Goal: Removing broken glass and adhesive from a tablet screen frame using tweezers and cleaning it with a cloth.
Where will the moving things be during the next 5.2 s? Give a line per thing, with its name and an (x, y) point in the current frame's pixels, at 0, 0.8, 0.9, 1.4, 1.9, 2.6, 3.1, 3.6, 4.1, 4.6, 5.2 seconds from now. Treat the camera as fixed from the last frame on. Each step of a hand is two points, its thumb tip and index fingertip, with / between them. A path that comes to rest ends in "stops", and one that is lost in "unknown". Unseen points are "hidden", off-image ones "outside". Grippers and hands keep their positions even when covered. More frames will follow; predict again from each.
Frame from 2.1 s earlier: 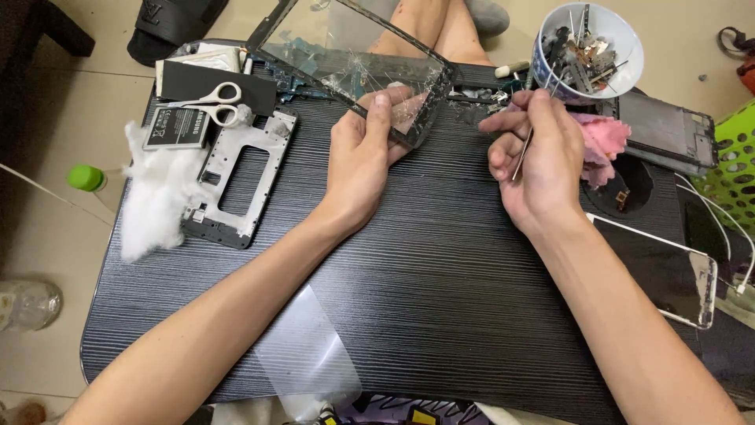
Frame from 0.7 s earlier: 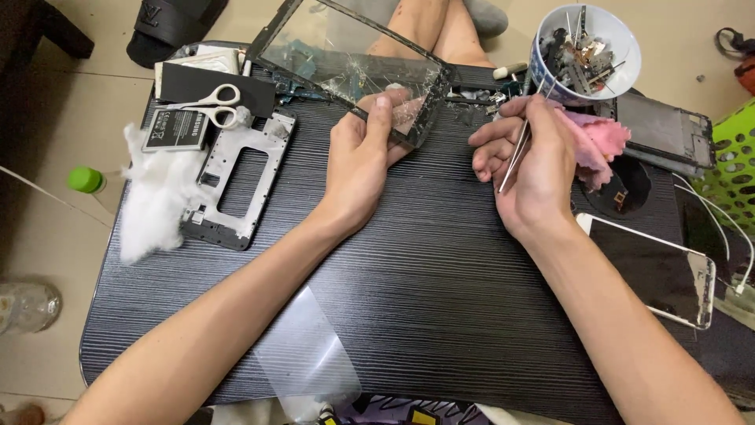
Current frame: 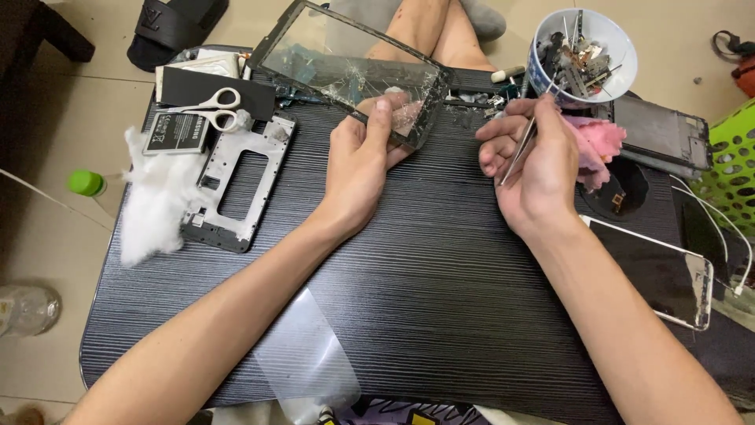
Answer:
cracked tablet glass with black frame: (350, 67) (351, 71) (351, 71) (353, 72) (356, 77) (357, 78) (357, 77) (358, 77) stops
right hand: (555, 100)/(518, 109) (544, 105)/(515, 108) (543, 102)/(514, 109) (555, 101)/(514, 101) (549, 99)/(532, 110) (546, 102)/(547, 114) (545, 106)/(550, 118) (543, 104)/(541, 119) (544, 110)/(548, 120) (558, 99)/(531, 109) (556, 111)/(531, 118)

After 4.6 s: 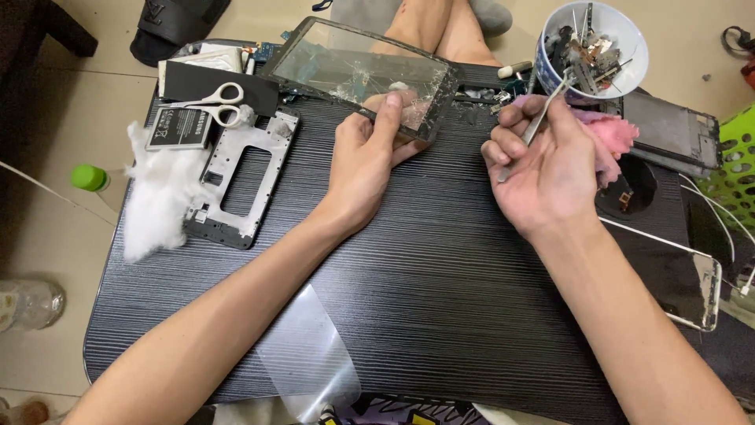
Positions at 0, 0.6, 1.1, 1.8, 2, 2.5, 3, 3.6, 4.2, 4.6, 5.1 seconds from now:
cracked tablet glass with black frame: (362, 74) (361, 78) (361, 76) (362, 75) (354, 55) (367, 64) (430, 85) (403, 82) (372, 64) stops
metal tweezers: (532, 130) (535, 139) (532, 137) (510, 145) (483, 140) (499, 126) (498, 114) (521, 113) (457, 149) (455, 144) (460, 143)
left hand: (390, 94)/(416, 95) (389, 95)/(414, 98) (390, 93)/(415, 97) (392, 95)/(416, 95) (391, 100)/(410, 87) (382, 109)/(398, 91) (415, 127)/(429, 94) (400, 108)/(413, 85) (353, 82)/(373, 51) (353, 85)/(368, 51) (360, 88)/(386, 75)
right hand: (564, 94)/(536, 105) (561, 107)/(536, 114) (556, 97)/(532, 105) (516, 98)/(502, 112) (479, 117)/(454, 119) (486, 120)/(486, 107) (474, 109)/(477, 130) (494, 111)/(503, 93) (445, 146)/(446, 148) (437, 144)/(438, 136) (443, 139)/(447, 139)

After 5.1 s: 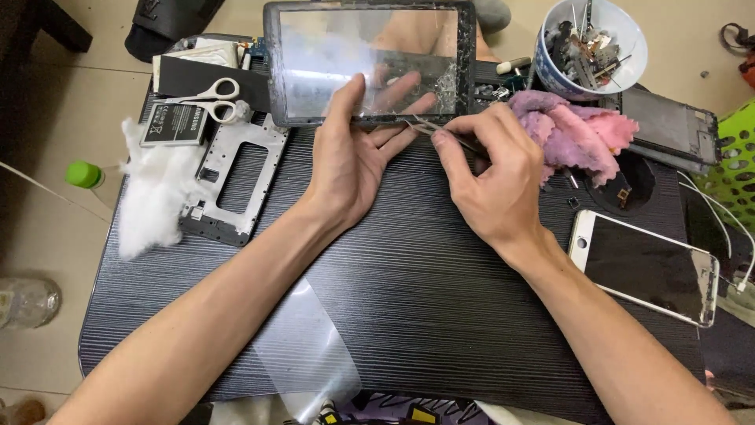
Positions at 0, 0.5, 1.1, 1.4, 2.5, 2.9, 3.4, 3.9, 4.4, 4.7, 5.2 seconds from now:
cracked tablet glass with black frame: (369, 63) (372, 69) (358, 68) (356, 67) (362, 68) (357, 67) (361, 68) (361, 66) (359, 68) (359, 66) (353, 67)
metal tweezers: (459, 139) (458, 141) (454, 141) (447, 144) (431, 159) (431, 163) (430, 162) (436, 157) (431, 161) (431, 158) (433, 153)
left hand: (357, 83)/(384, 70) (361, 83)/(392, 69) (355, 84)/(379, 61) (353, 84)/(380, 60) (353, 82)/(383, 64) (350, 83)/(378, 59) (353, 84)/(383, 60) (354, 82)/(381, 60) (354, 84)/(381, 61) (355, 83)/(382, 59) (349, 81)/(374, 58)
right hand: (441, 135)/(446, 136) (441, 136)/(450, 138) (438, 134)/(447, 140) (434, 136)/(441, 145) (423, 146)/(434, 165) (422, 145)/(426, 165) (421, 145)/(429, 166) (428, 140)/(435, 159) (423, 142)/(429, 163) (424, 140)/(435, 160) (422, 140)/(425, 147)

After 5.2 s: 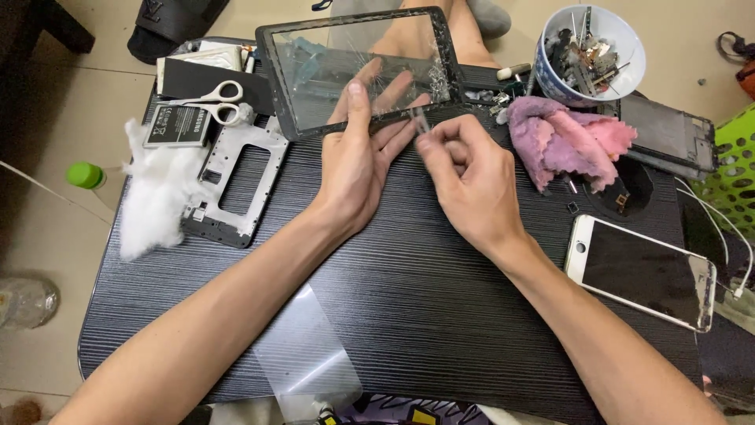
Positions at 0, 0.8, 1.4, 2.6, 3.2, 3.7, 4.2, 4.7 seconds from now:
right hand: (426, 143)/(429, 151) (422, 151)/(426, 158) (427, 148)/(432, 160) (433, 141)/(440, 160) (423, 146)/(433, 160) (436, 137)/(444, 159) (419, 150)/(430, 161) (421, 148)/(435, 163)

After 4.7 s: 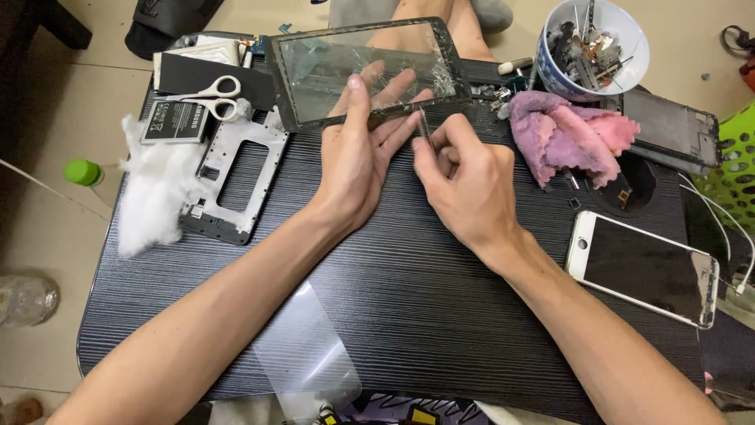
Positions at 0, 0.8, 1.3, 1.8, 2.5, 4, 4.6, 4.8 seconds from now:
metal tweezers: (435, 157) (438, 165) (446, 164) (440, 164) (435, 166) (450, 149) (459, 141) (459, 141)
left hand: (352, 80)/(383, 65) (360, 83)/(387, 61) (355, 83)/(381, 60) (360, 83)/(387, 58) (360, 82)/(388, 60) (355, 79)/(387, 63) (367, 82)/(397, 65) (374, 84)/(402, 67)
right hand: (421, 144)/(434, 160) (422, 143)/(435, 162) (432, 136)/(444, 153) (425, 138)/(435, 155) (421, 142)/(435, 164) (424, 142)/(427, 151) (438, 136)/(451, 146) (436, 136)/(453, 147)

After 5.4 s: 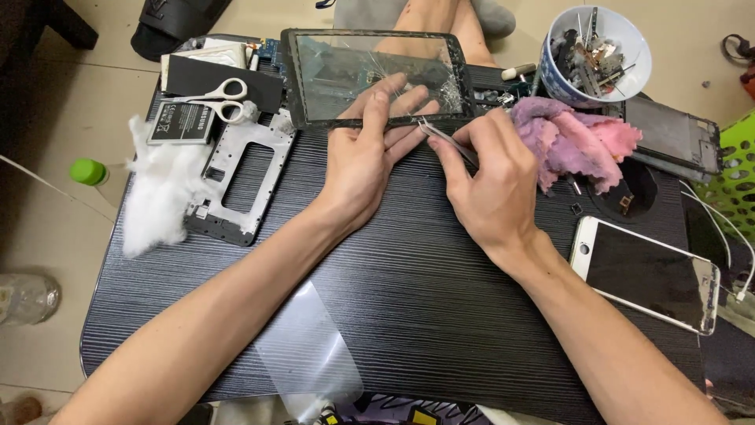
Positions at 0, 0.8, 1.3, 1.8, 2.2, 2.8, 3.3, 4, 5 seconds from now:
cracked tablet glass with black frame: (377, 78) (380, 77) (381, 81) (384, 82) (386, 84) (384, 86) (404, 87) (368, 91) (366, 94)
left hand: (381, 93)/(403, 78) (389, 94)/(412, 81) (389, 98)/(412, 84) (394, 100)/(419, 86) (394, 98)/(421, 86) (392, 99)/(419, 87) (399, 98)/(429, 87) (390, 109)/(411, 95) (380, 101)/(411, 95)

